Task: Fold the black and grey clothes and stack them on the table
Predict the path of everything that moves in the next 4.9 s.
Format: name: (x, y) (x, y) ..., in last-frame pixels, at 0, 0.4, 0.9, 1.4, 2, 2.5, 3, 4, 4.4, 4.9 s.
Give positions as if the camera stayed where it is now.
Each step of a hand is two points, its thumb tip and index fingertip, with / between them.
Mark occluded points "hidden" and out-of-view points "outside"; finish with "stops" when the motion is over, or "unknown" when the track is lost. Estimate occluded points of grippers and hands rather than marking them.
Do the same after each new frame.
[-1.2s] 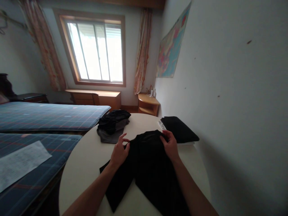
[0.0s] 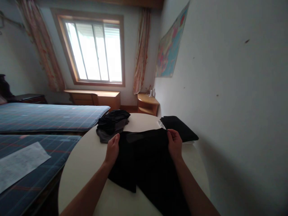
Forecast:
black Nike T-shirt: (148, 162) (152, 162) (152, 160) (151, 160) (151, 164) (141, 174) (144, 170) (144, 160) (149, 154) (149, 154)
left hand: (120, 134)/(122, 137) (138, 154)/(133, 135) (115, 133)/(114, 132) (111, 133)/(112, 130) (121, 141)/(123, 140) (120, 136)/(113, 124) (125, 150)/(120, 138) (116, 143)/(111, 135) (121, 142)/(115, 131) (128, 150)/(134, 145)
right hand: (168, 132)/(168, 130) (172, 131)/(172, 130) (173, 132)/(171, 130) (169, 132)/(170, 130) (158, 140)/(158, 135) (149, 150)/(146, 148) (151, 151)/(153, 141) (152, 146)/(155, 149) (162, 135)/(166, 130) (157, 141)/(157, 133)

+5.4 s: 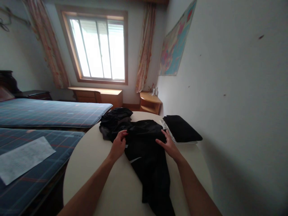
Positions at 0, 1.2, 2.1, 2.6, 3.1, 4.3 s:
black Nike T-shirt: (148, 151) (145, 147) (148, 144) (145, 141) (142, 139) (137, 138)
left hand: (125, 138)/(126, 131) (128, 136)/(128, 136) (138, 155)/(138, 137) (126, 139)/(128, 138) (132, 140)/(125, 128) (109, 132)/(107, 130)
right hand: (157, 140)/(162, 129) (148, 146)/(149, 147) (161, 135)/(159, 135) (157, 144)/(155, 142) (148, 150)/(148, 148) (159, 137)/(159, 137)

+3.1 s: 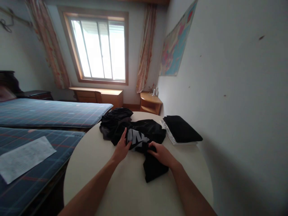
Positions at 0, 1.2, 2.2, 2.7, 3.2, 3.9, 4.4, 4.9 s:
black Nike T-shirt: (142, 139) (138, 138) (138, 139) (142, 137) (141, 143) (141, 158) (143, 166) (138, 171)
left hand: (132, 140)/(126, 129) (109, 132)/(108, 130) (132, 150)/(136, 143) (122, 136)/(125, 132) (133, 150)/(132, 154) (142, 168)/(143, 148) (138, 185)/(144, 169) (122, 153)/(117, 150)
right hand: (148, 150)/(148, 149) (159, 138)/(159, 138) (157, 148)/(154, 133) (176, 136)/(176, 129) (178, 135)/(168, 135) (153, 151)/(152, 149) (161, 194)/(159, 186) (162, 180)/(159, 169)

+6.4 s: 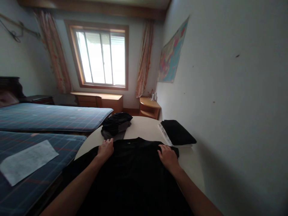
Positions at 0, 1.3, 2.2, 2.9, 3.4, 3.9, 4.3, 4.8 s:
black Nike T-shirt: (134, 177) (133, 170) (127, 173) (126, 172) (124, 172) (124, 173) (125, 172) (129, 172)
left hand: (111, 146)/(113, 142) (126, 146)/(124, 140) (142, 157)/(140, 145) (143, 159)/(143, 147) (138, 150)/(139, 143) (141, 153)/(142, 147) (136, 151)/(138, 148) (136, 150)/(137, 144)
right hand: (160, 150)/(159, 146) (146, 147)/(149, 141) (161, 148)/(159, 147) (167, 142)/(168, 139) (153, 148)/(149, 142) (148, 162)/(147, 152) (144, 148)/(145, 141) (146, 148)/(147, 141)

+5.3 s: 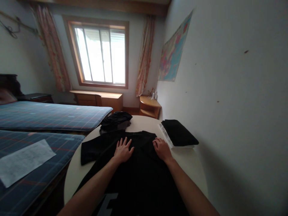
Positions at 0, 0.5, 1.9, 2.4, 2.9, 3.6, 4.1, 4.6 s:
black Nike T-shirt: (133, 170) (131, 170) (125, 171) (125, 171) (136, 171) (135, 168) (134, 159) (140, 163)
left hand: (133, 147)/(131, 140) (142, 151)/(143, 143) (139, 146)/(139, 139) (136, 146)/(137, 138) (134, 142)/(134, 135) (110, 129)/(111, 129) (124, 127)/(125, 123) (138, 149)/(138, 141)
right hand: (154, 142)/(153, 142) (163, 151)/(166, 155) (143, 165)/(143, 160) (142, 163)/(138, 152) (151, 162)/(150, 151) (148, 160)/(152, 148) (144, 144)/(150, 137) (154, 140)/(154, 142)

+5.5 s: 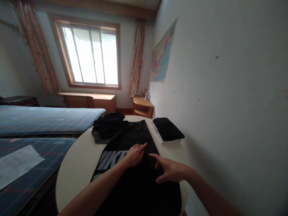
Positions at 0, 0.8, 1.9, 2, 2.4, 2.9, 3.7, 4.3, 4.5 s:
black Nike T-shirt: (134, 167) (132, 165) (131, 164) (130, 163) (130, 160) stops
left hand: (143, 152)/(146, 144) (142, 146)/(144, 143) (147, 165)/(148, 155) (147, 169)/(148, 156) (149, 176)/(150, 159) (144, 175)/(150, 162) (108, 134)/(108, 130) (110, 129)/(112, 124) (122, 132)/(126, 123)
right hand: (158, 181)/(150, 155) (151, 163)/(146, 164) (150, 151)/(148, 148) (150, 147)/(147, 145) (139, 140)/(143, 135) unknown

